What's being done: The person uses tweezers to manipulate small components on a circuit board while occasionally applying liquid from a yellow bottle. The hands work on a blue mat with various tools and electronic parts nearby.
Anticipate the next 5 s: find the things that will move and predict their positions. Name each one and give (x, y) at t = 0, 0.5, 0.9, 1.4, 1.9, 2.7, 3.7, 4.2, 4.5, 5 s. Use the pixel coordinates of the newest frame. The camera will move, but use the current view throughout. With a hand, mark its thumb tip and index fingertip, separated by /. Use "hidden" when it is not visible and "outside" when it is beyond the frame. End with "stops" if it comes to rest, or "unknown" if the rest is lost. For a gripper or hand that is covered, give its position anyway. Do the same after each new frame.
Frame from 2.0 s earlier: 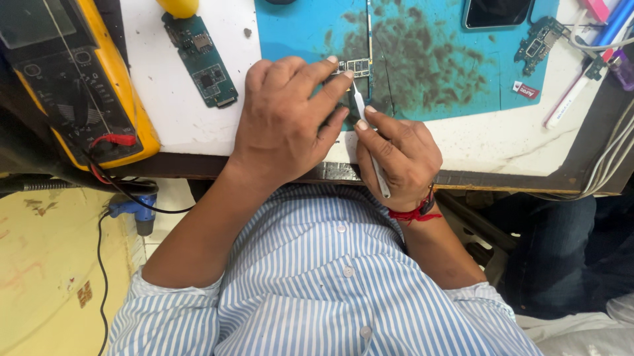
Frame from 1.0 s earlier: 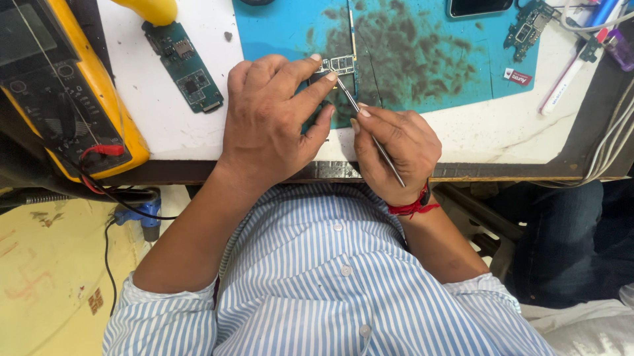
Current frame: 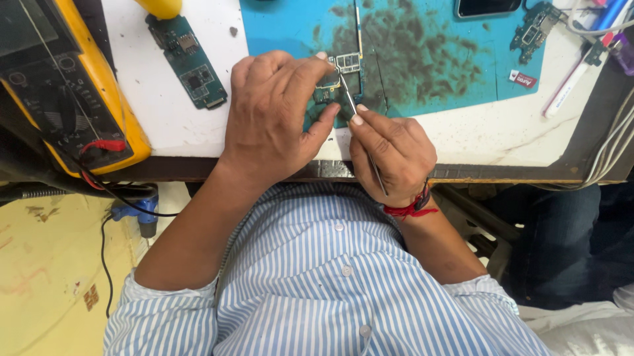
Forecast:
metal tweezers: (362, 131) (360, 127) (369, 124) (360, 124) (353, 125) (390, 111) (396, 110) (370, 124) (365, 118) (402, 108)
left hand: (336, 107)/(325, 67) (335, 108)/(325, 66) (330, 109)/(321, 68) (335, 109)/(322, 71) (331, 109)/(323, 71) (333, 108)/(322, 76) (335, 109)/(323, 77) (334, 109)/(321, 80) (333, 109)/(322, 80) (338, 111)/(319, 59)
right hand: (355, 132)/(355, 115) (357, 126)/(354, 112) (359, 120)/(360, 110) (353, 120)/(351, 104) (345, 122)/(341, 103) (373, 108)/(382, 89) (380, 106)/(388, 86) (357, 113)/(360, 100) (354, 108)/(357, 93) (395, 100)/(397, 87)

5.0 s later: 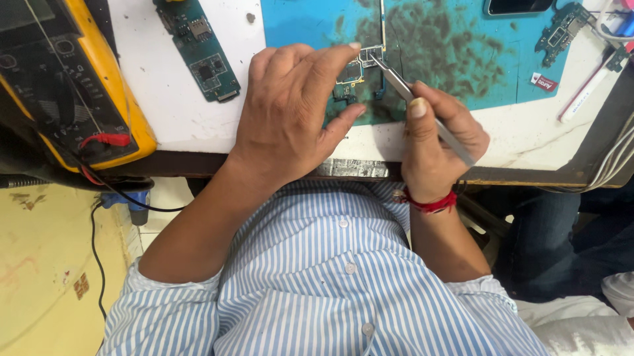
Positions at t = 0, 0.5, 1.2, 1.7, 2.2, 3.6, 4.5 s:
metal tweezers: (422, 111) (416, 117) (433, 109) (415, 127) (413, 124) (395, 120) (388, 113)
small metal shield cover: hidden (354, 79) (335, 73) (344, 93) hidden (261, 74) (261, 74)
left hand: (356, 111)/(344, 54) (359, 107)/(354, 68) (338, 84)/(329, 80) (345, 103)/(338, 87) (344, 101)/(337, 90) (360, 109)/(354, 86) (353, 110)/(356, 90)
right hand: (415, 102)/(418, 88) (411, 107)/(407, 97) (430, 108)/(440, 86) (398, 124)/(407, 107) (395, 118)/(401, 105) (378, 105)/(387, 96) (375, 106)/(382, 89)

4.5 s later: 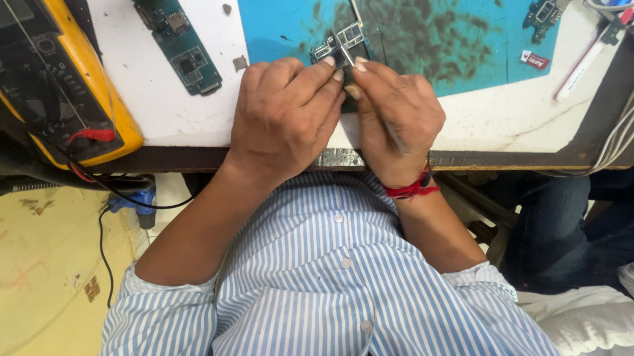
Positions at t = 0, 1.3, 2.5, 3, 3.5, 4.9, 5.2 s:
metal tweezers: (371, 95) (372, 94) (403, 89) (400, 105) (410, 105) (380, 96) (380, 97)
left hand: (336, 94)/(337, 73) (338, 92)/(336, 71) (340, 97)/(335, 75) (341, 103)/(332, 70) (327, 90)/(330, 68) (338, 92)/(329, 59) (338, 91)/(328, 60)
right hand: (358, 89)/(363, 70) (357, 86)/(364, 68) (384, 79)/(390, 59) (384, 96)/(382, 85) (396, 101)/(399, 87) (359, 82)/(367, 74) (361, 81)/(369, 72)

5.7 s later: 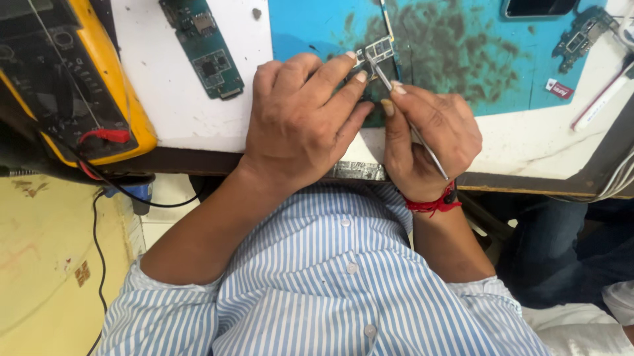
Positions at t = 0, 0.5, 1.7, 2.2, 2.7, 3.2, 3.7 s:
metal tweezers: (406, 118) (406, 119) (398, 121) (397, 123) (393, 120) (392, 118) (389, 115)
right hand: (385, 98)/(395, 91) (387, 99)/(396, 92) (392, 123)/(378, 99) (392, 121)/(377, 101) stops

